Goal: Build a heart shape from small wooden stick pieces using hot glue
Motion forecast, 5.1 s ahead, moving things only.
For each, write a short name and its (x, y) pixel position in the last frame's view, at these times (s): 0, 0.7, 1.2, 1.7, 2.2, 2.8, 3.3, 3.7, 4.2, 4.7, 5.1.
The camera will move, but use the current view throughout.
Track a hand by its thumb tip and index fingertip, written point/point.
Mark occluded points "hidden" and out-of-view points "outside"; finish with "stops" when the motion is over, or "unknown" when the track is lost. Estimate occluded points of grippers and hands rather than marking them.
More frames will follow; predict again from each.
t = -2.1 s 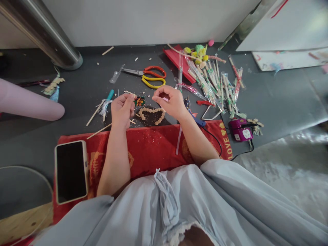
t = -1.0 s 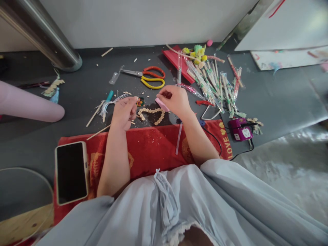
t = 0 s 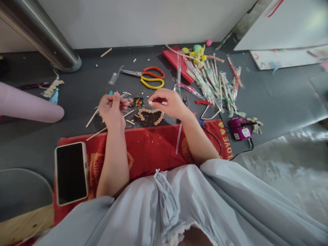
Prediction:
left hand: (118, 88)/(116, 98) (126, 96)/(124, 92) (143, 100)/(140, 93) (147, 103)/(146, 103) (148, 104)/(146, 105) (148, 105)/(145, 105) (148, 103)/(145, 104) (149, 103)/(145, 105) (151, 104)/(145, 106) (148, 104)/(144, 104) (147, 102)/(143, 103)
right hand: (150, 104)/(149, 104) (151, 104)/(149, 103) (150, 103)/(148, 101) (148, 104)/(144, 101) (147, 104)/(144, 96) (146, 104)/(147, 102) (148, 103)/(147, 100) (149, 103)/(146, 101) (149, 103)/(146, 101) (164, 98)/(161, 98) (191, 115)/(194, 110)

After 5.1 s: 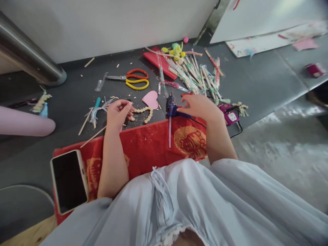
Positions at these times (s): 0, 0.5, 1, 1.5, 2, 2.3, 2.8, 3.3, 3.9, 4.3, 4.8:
blue hot glue gun: (171, 109) (173, 108) (189, 95) (164, 86) (149, 95) (148, 97) (150, 97) (153, 90) (149, 95) (148, 97) (147, 98)
small cluster of glued wooden stick pieces: (132, 104) (131, 103) (131, 102) (129, 101) (139, 112) (140, 113) (141, 113) (135, 106) (120, 98) (123, 99) (124, 100)
left hand: (133, 103)/(131, 104) (132, 102)/(131, 104) (132, 103)/(131, 104) (132, 102)/(130, 101) (144, 113)/(140, 114) (145, 116)/(140, 116) (145, 115)/(139, 115) (137, 106)/(133, 108) (122, 97)/(118, 101) (125, 98)/(122, 101) (128, 100)/(123, 102)
right hand: (178, 110)/(180, 104) (177, 113)/(180, 109) (187, 103)/(185, 100) (159, 96)/(160, 100) (138, 113)/(141, 101) (138, 115)/(142, 104) (140, 114)/(142, 103) (145, 104)/(146, 101) (151, 107)/(152, 112) (150, 110)/(151, 115) (150, 111)/(151, 114)

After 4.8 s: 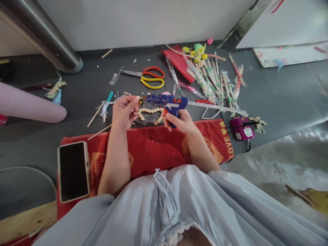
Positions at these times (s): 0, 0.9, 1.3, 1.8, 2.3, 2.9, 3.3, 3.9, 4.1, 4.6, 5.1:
blue hot glue gun: (169, 103) (170, 103) (169, 103) (168, 104) (179, 95) (182, 94) (179, 94) (181, 95) (175, 99) (168, 104) (167, 104)
small cluster of glued wooden stick pieces: (138, 98) (139, 98) (138, 98) (139, 98) (149, 104) (162, 113) (161, 114) (140, 99) stops
left hand: (142, 99)/(136, 100) (141, 100)/(137, 101) (141, 100)/(136, 102) (142, 101)/(137, 101) (151, 106)/(147, 105) (163, 116)/(159, 115) (164, 116)/(159, 117) (141, 98)/(139, 102) (137, 97)/(136, 100) (138, 97)/(137, 99) (139, 99)/(138, 100)
right hand: (165, 114)/(163, 117) (166, 114)/(164, 118) (165, 114)/(164, 117) (165, 114)/(163, 118) (163, 112)/(168, 107) (161, 114)/(166, 103) (157, 116)/(162, 106) (172, 106)/(168, 104) (169, 111)/(166, 111) (164, 115)/(163, 121) (164, 115)/(164, 124)

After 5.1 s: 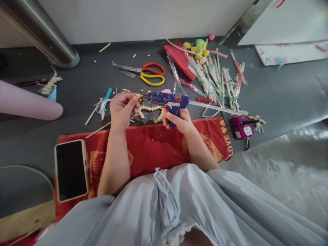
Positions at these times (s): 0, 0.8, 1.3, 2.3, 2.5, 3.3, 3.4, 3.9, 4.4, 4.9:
blue hot glue gun: (169, 102) (170, 102) (170, 102) (191, 107) (185, 113) (174, 118) stops
small cluster of glued wooden stick pieces: (138, 95) (138, 95) (139, 95) (132, 92) (133, 92) (133, 92) (133, 92) (136, 94) (142, 100) (144, 101)
tiny wooden stick piece: hidden hidden hidden hidden hidden hidden hidden (146, 91) (144, 100) (146, 101)
left hand: (139, 96)/(137, 97) (139, 94)/(137, 97) (141, 96)/(138, 97) (134, 90)/(131, 93) (134, 91)/(131, 94) (136, 93)/(133, 94) (136, 92)/(133, 94) (138, 95)/(135, 96) (146, 101)/(143, 103) (146, 103)/(143, 104)
right hand: (164, 113)/(165, 122) (164, 113)/(166, 123) (165, 113)/(166, 122) (193, 115)/(192, 104) (192, 120)/(189, 109) (149, 91)/(147, 93) (149, 91)/(148, 94) (149, 90)/(146, 92) (146, 98)/(146, 101) (147, 99)/(146, 103)

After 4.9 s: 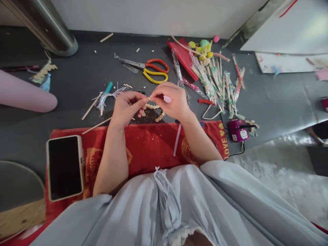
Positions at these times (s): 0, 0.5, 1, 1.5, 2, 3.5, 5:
small cluster of glued wooden stick pieces: (148, 98) (147, 99) (146, 94) (149, 96) (149, 98) (150, 99) (141, 92)
tiny wooden stick piece: (150, 98) (149, 99) (147, 94) (150, 96) (150, 98) (151, 99) (142, 93)
left hand: (150, 101)/(147, 101) (150, 101)/(145, 103) (150, 96)/(144, 95) (151, 99)/(147, 96) (151, 99)/(146, 101) (154, 103)/(150, 100) (143, 90)/(138, 95)

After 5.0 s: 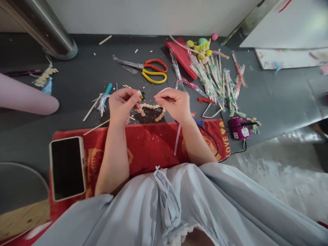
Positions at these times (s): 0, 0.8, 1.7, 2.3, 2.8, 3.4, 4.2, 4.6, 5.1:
small cluster of glued wooden stick pieces: (139, 93) (124, 85) (140, 97) (151, 95) (150, 94) (162, 87) (168, 90) (153, 94) (145, 94)
tiny wooden stick piece: (140, 94) (126, 86) (141, 97) (151, 95) (150, 94) (162, 87) (168, 90) (153, 94) (145, 94)
left hand: (142, 90)/(137, 95) (124, 82)/(123, 89) (144, 100)/(138, 101) (145, 92)/(144, 97) (155, 107)/(150, 109) (88, 84)/(91, 86) (115, 91)/(108, 82) (142, 96)/(139, 84) (147, 100)/(144, 91)
right hand: (155, 98)/(153, 100) (157, 84)/(164, 90) (141, 100)/(138, 98) (147, 99)/(148, 95) (148, 97)/(150, 94) (161, 91)/(162, 88) (167, 95)/(168, 93) (150, 97)/(151, 94) (141, 95)/(141, 97)

